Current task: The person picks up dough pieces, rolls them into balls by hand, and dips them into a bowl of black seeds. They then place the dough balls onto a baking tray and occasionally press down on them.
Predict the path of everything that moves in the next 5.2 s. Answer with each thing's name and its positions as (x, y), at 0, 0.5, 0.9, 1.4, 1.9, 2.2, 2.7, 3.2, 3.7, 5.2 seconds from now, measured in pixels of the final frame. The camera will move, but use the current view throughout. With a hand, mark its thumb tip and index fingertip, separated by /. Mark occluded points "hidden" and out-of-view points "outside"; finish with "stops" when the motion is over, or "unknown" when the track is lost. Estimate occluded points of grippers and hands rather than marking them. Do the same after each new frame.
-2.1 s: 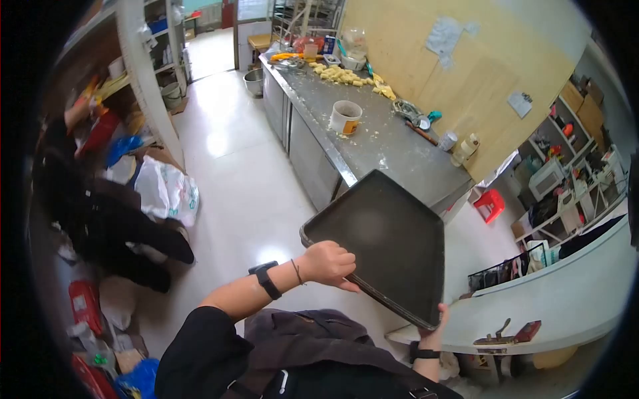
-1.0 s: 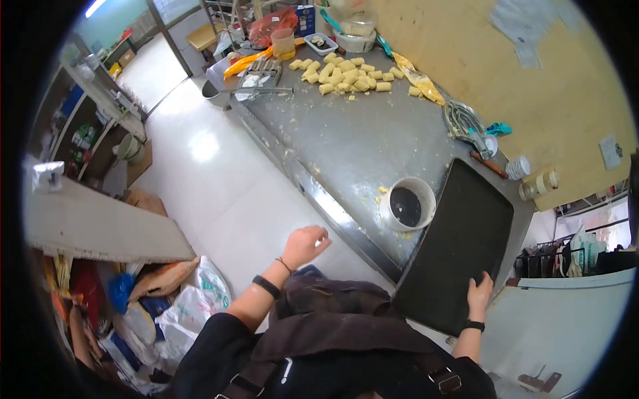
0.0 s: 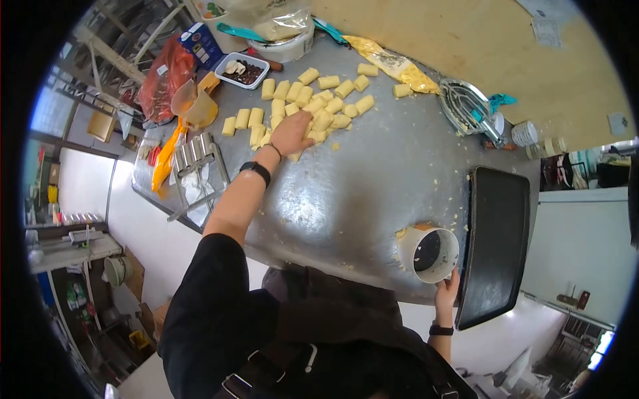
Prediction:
white tub of black seeds: (429, 253) (430, 254) (417, 238) stops
yellow dough piece: hidden hidden (330, 198) (386, 238) (448, 281) (457, 282) (461, 260) (408, 243) (439, 251) (480, 190)
left hand: (311, 141)/(312, 117) (300, 147)/(300, 141) (329, 176)/(343, 188) (418, 254)/(432, 254) (470, 276)/(469, 238) (488, 298)/(491, 246) (480, 272)/(478, 249) (417, 255)/(426, 242) (461, 252)/(453, 234) (381, 205)/(380, 203)
right hand: (440, 279)/(452, 264) (441, 289)/(455, 273) (424, 265)/(445, 248) (428, 273)/(432, 258) (506, 312)/(511, 264) (504, 307)/(504, 261) (511, 264)/(518, 229) (510, 253)/(515, 230) (457, 272)/(463, 248) (485, 190)/(495, 186)

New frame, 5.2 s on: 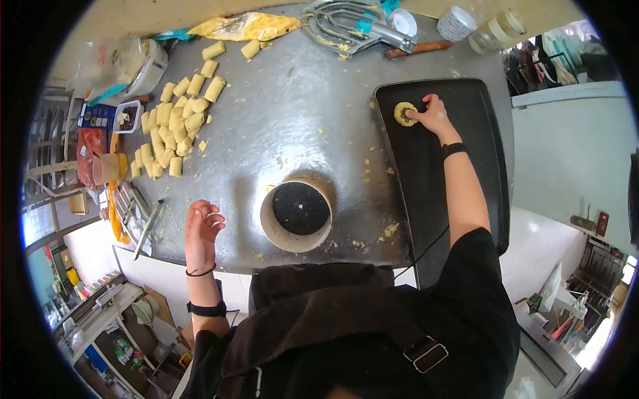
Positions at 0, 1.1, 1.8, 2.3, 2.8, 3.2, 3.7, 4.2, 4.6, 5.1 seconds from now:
yellow dough piece: hidden hidden (160, 183) (154, 248) (159, 239) (151, 242) (142, 265) (134, 291) (128, 300) (120, 312)
left hand: (197, 210)/(207, 204) (179, 157)/(165, 145) (156, 184)/(161, 172) (148, 230)/(169, 228) (156, 224)/(165, 223) (139, 229)/(148, 220) (143, 230)/(153, 228) (113, 249)/(122, 224) (138, 266)/(143, 265) (89, 286)/(92, 249)
right hand: (407, 113)/(425, 102) (408, 251)/(431, 235) (204, 255)/(202, 231) (145, 258)/(142, 245) (146, 232)/(152, 225) (137, 234)/(130, 220) (135, 260)/(127, 243) (125, 314)/(111, 288) (132, 280)/(116, 266) (128, 337)/(106, 299)

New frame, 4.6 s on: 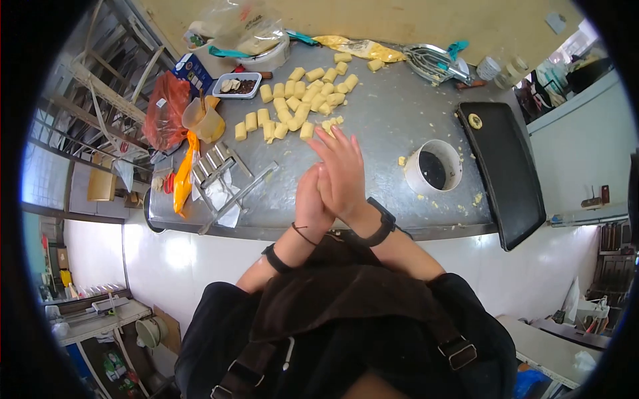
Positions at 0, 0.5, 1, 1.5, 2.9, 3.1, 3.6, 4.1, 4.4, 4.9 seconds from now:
yellow dough piece: (312, 185) (313, 185) (334, 175) (324, 164) hidden (361, 176) (375, 177) (400, 172) (405, 170) (445, 165)
left hand: (318, 165)/(333, 161) (261, 132)/(282, 106) (314, 166)/(335, 133) (304, 156)/(323, 145) (378, 184)/(381, 180) (355, 146)/(367, 134) (368, 130)/(378, 105) (415, 149)/(397, 104) (416, 125)/(404, 92) (452, 144)/(455, 135)
right hand: (320, 168)/(312, 139) (338, 211)/(328, 139) (358, 156)/(331, 114) (345, 121)/(329, 119) (379, 168)/(357, 166) (391, 179)/(370, 157) (398, 213)/(400, 152) (433, 197)/(428, 138) (450, 190)/(432, 140) (497, 169)/(496, 129)

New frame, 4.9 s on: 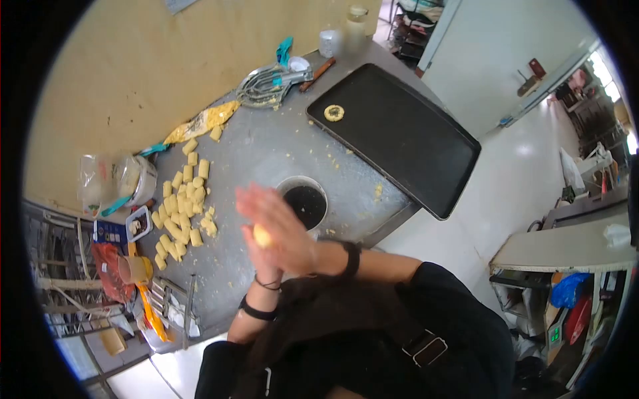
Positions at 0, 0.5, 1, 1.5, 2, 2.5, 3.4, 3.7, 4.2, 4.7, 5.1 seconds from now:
yellow dough piece: (263, 235) (307, 199) (316, 185) (356, 85) (357, 91) stops
yellow dough piece: (196, 237) (196, 237) (196, 237) (196, 237) (196, 237) (196, 237) (198, 235) (199, 234) (205, 234) (214, 234) (223, 235)
left hand: (240, 225)/(255, 199) (308, 199)/(307, 190) (309, 175)/(301, 168) (278, 189)/(276, 189) (284, 180)/(282, 179) (254, 199)/(254, 199) (199, 225)/(186, 225) (206, 229)/(188, 224) (214, 214)/(204, 209) (204, 211)/(202, 212) (206, 225)/(214, 213)
right hand: (258, 251)/(238, 202) (381, 129)/(380, 106) (322, 184)/(308, 170) (357, 91)/(355, 80) (337, 89)/(338, 74) (359, 91)/(367, 87) (389, 98)/(391, 93) (415, 126)/(416, 121) (414, 140)/(415, 131) (387, 142)/(387, 130) (218, 252)/(200, 227)

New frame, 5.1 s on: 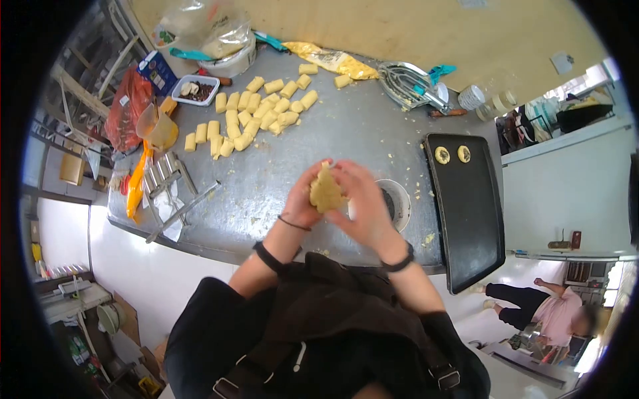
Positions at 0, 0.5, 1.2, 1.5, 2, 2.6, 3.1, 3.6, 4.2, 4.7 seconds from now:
yellow dough piece: (326, 190) (315, 197) (301, 207) (272, 206) (264, 226) (253, 230) (343, 240) (420, 244) (451, 243) (458, 240)
left hand: (314, 166)/(327, 161) (281, 203)/(311, 197) (296, 195)/(310, 193) (245, 170)/(257, 146) (250, 216)/(274, 207) (224, 179)/(244, 138) (329, 219)/(346, 224) (405, 227)/(397, 173) (469, 258)/(462, 195) (449, 242)/(437, 193)
right hand: (331, 211)/(336, 174) (292, 228)/(299, 224) (307, 191)/(304, 171) (283, 200)/(278, 173) (271, 192)/(276, 142) (266, 255)/(264, 189) (393, 204)/(378, 153) (455, 279)/(452, 212) (465, 249)/(448, 202) (497, 257)/(491, 202)

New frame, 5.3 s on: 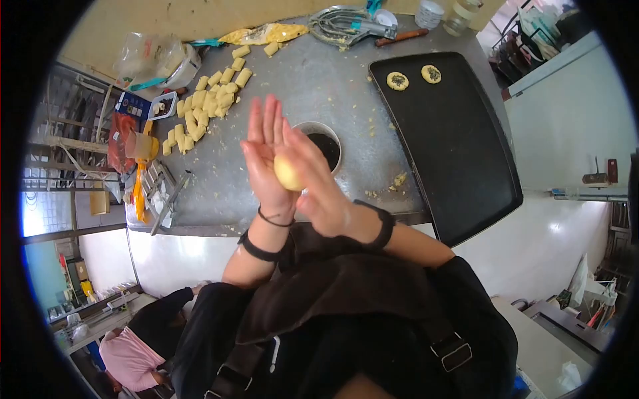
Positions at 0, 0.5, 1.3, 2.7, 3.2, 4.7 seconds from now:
yellow dough piece: (290, 171) (306, 152) (334, 153) (453, 77) (457, 78) (405, 42)
left hand: (236, 141)/(258, 100) (300, 143)/(305, 139) (328, 139)/(331, 128) (343, 108)/(344, 114) (313, 110)/(317, 116) (268, 77)/(263, 70)
right hand: (303, 200)/(288, 138) (423, 98)/(413, 64) (348, 168)/(340, 128) (440, 60)/(452, 47) (456, 76)/(467, 69) (445, 86)/(462, 66)

